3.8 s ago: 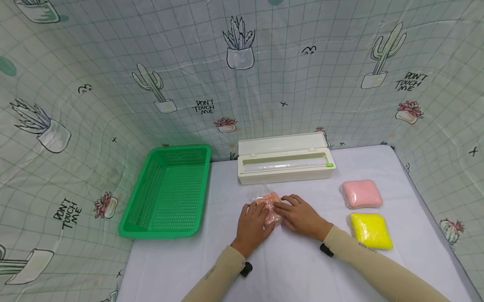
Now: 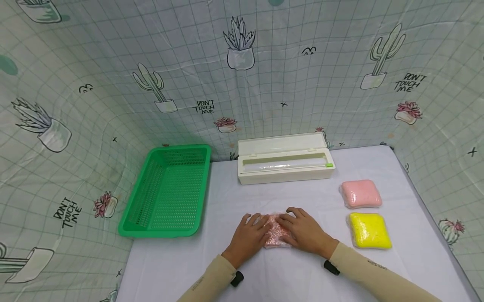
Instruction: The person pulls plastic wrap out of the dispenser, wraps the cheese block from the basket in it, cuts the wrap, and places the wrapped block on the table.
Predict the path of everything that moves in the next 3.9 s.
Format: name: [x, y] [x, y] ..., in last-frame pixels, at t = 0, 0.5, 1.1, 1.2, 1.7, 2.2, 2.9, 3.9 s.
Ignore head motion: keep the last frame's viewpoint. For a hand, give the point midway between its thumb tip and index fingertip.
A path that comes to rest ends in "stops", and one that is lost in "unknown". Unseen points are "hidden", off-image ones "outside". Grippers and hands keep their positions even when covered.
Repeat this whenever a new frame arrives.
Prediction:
pink cheese block in clear plastic wrap: [277, 231] [277, 231] [276, 231] [276, 231] [275, 230] [281, 223] [285, 221] [295, 209]
left hand: [272, 228] [271, 226] [271, 227] [271, 226] [281, 240] [281, 231] [275, 214] [288, 210]
right hand: [280, 227] [279, 226] [279, 227] [279, 226] [285, 216] [290, 214] [292, 205] [302, 206]

